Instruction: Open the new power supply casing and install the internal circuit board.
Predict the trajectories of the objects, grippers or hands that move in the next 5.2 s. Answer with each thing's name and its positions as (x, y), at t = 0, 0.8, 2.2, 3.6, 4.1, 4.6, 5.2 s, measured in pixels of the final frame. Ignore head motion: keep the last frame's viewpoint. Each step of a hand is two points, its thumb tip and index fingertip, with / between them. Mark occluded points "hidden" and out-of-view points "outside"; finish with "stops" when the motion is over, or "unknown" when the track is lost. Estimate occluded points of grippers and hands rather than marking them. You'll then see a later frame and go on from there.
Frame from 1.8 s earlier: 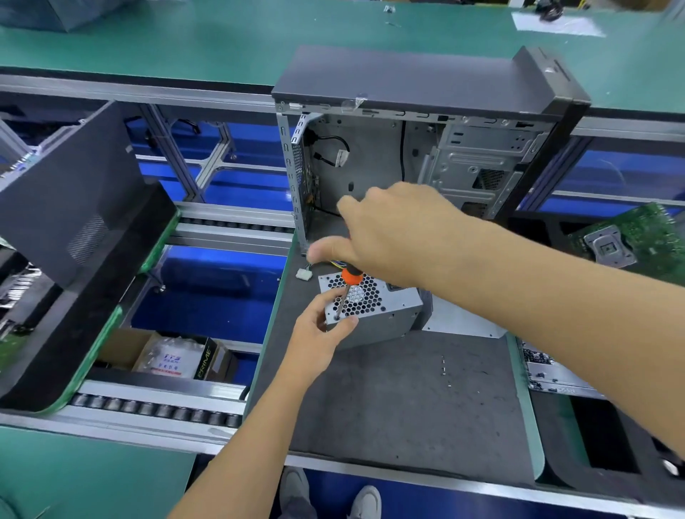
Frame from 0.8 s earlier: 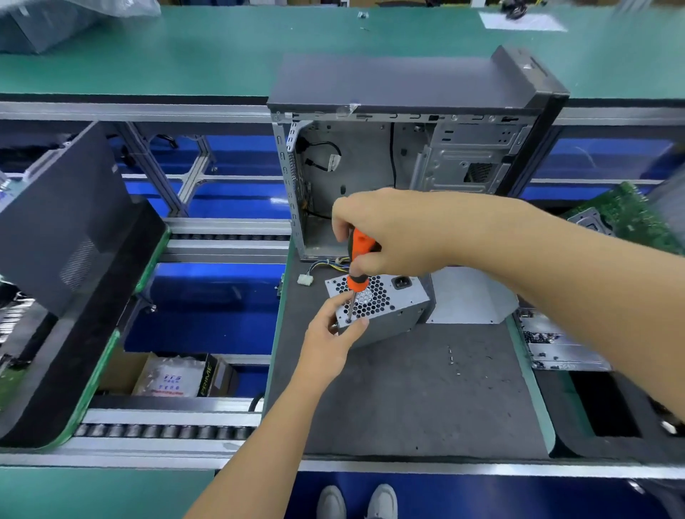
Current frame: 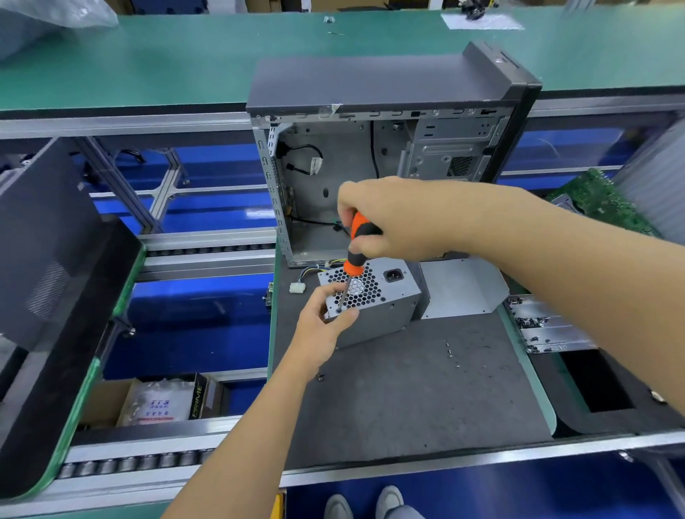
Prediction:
orange and black screwdriver: (355, 258) (357, 267) (352, 267) (353, 268) (361, 269) stops
left hand: (357, 309)/(348, 285) (361, 311)/(351, 294) (360, 310)/(351, 294) (359, 308)/(351, 292) (344, 321)/(340, 310) stops
right hand: (351, 241)/(350, 224) (315, 254)/(365, 219) (314, 229)/(362, 217) (349, 240)/(342, 229) (348, 238)/(353, 233) (340, 234)/(357, 220) (345, 233)/(365, 222)

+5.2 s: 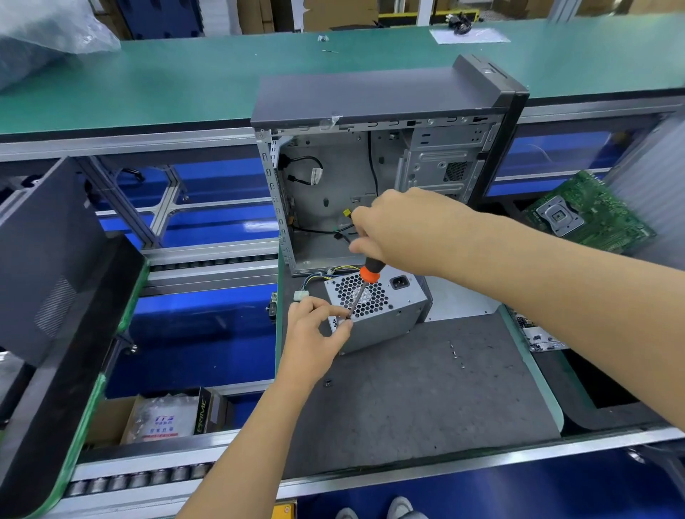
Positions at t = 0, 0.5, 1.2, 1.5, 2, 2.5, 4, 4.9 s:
orange and black screwdriver: (371, 271) (365, 266) (382, 250) (391, 260) (436, 263) (442, 260) (424, 262) (419, 258)
left hand: (350, 320)/(350, 313) (350, 317)/(350, 314) (317, 351)/(323, 348) (317, 375)/(322, 366) (318, 374)/(320, 364) (350, 309)/(350, 305) (392, 312)/(334, 270) (390, 313)/(337, 272)
right hand: (350, 237)/(368, 226) (367, 243)/(348, 248) (386, 230)/(377, 225) (399, 241)/(392, 236) (443, 244)/(442, 242) (450, 240)/(448, 239) (399, 228)/(432, 217) (415, 246)/(418, 226)

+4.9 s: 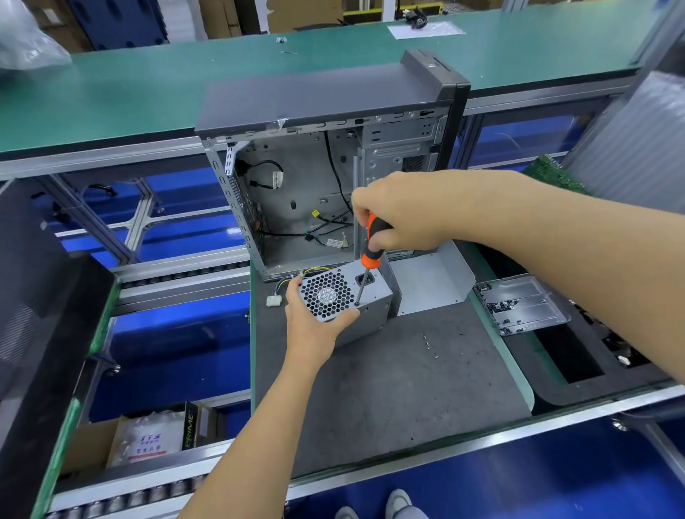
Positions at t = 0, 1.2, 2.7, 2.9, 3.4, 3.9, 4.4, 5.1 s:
right hand: (367, 243)/(369, 223) (351, 244)/(358, 217) (364, 234)/(365, 221) (359, 227)/(370, 213) (355, 224)/(372, 210) (371, 224)/(353, 216) (335, 227)/(368, 214) (367, 238)/(338, 233)

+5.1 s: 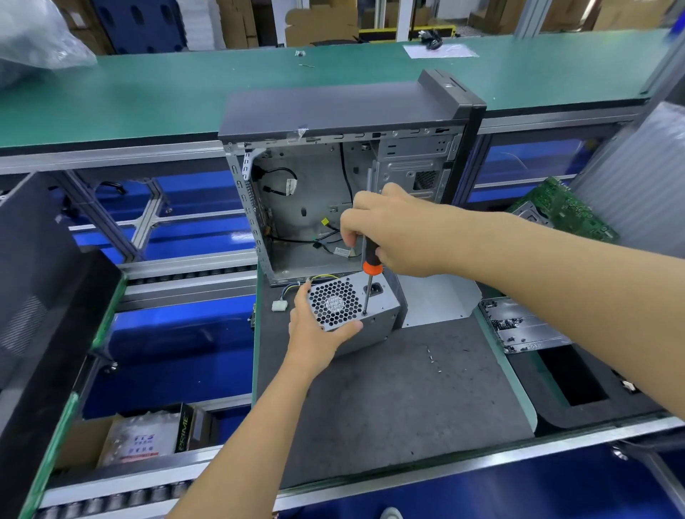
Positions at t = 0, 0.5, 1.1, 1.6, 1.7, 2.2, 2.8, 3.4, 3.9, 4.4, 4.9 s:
orange and black screwdriver: (372, 262) (365, 268) (381, 266) (385, 268) (383, 266) (381, 266) (382, 266) (390, 260) (389, 265) stops
left hand: (360, 321)/(310, 280) (367, 317)/(359, 308) stops
right hand: (381, 248)/(352, 242) (352, 257)/(330, 228) (353, 239)/(389, 216) (372, 231)/(394, 226) (384, 246)/(379, 232) (384, 254)/(368, 236) (383, 246)/(363, 235) (388, 241)/(377, 224) (389, 245)/(382, 234) (387, 246)/(384, 241) (380, 239)/(396, 235)

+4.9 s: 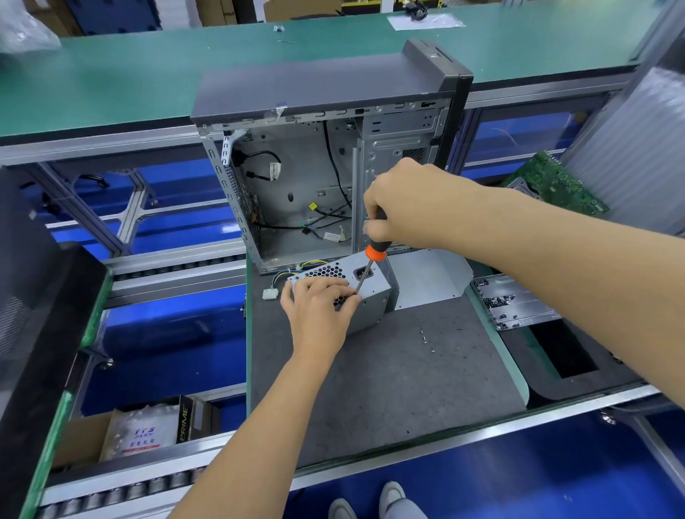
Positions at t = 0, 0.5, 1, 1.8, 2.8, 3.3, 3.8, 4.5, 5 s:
orange and black screwdriver: (377, 249) (355, 251) (358, 248) (365, 251) (368, 251) (367, 251) (368, 249) (363, 250) (362, 249)
right hand: (366, 221)/(382, 216) (333, 229)/(347, 205) (354, 230)/(351, 204) (352, 216)/(360, 198) (366, 230)/(363, 216) (335, 216)/(356, 203) (348, 229)/(365, 207) (367, 230)/(355, 223) (360, 237)/(351, 219)

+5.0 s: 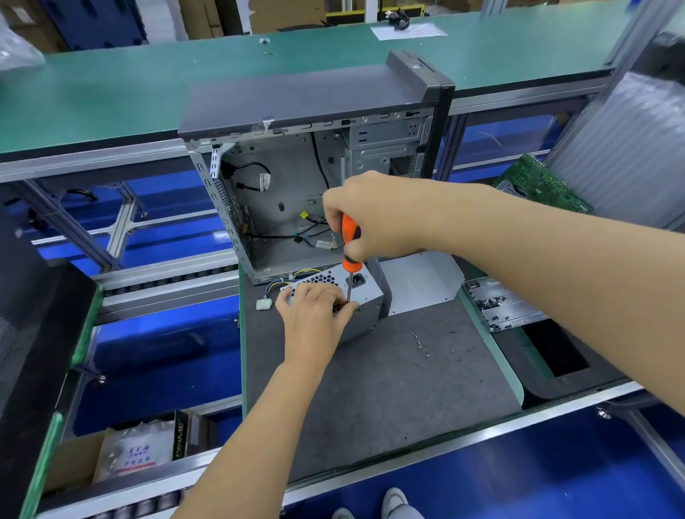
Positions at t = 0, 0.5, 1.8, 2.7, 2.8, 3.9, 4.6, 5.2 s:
orange and black screwdriver: (352, 258) (351, 258) (351, 226) (347, 254) (354, 251) (416, 241) (385, 251) (377, 269)
left hand: (353, 306)/(341, 308) (347, 305)/(345, 309) (316, 297)/(316, 297) (292, 380)/(294, 380) (292, 381)/(294, 379) (316, 289)/(308, 291) (324, 292)/(320, 294) (334, 310)/(320, 293)
right hand: (350, 246)/(340, 229) (332, 243)/(340, 216) (344, 208)/(349, 194) (359, 232)/(363, 226) (367, 228)/(372, 223) (432, 259)/(438, 257) (371, 278)/(379, 279) (372, 296)/(383, 292)

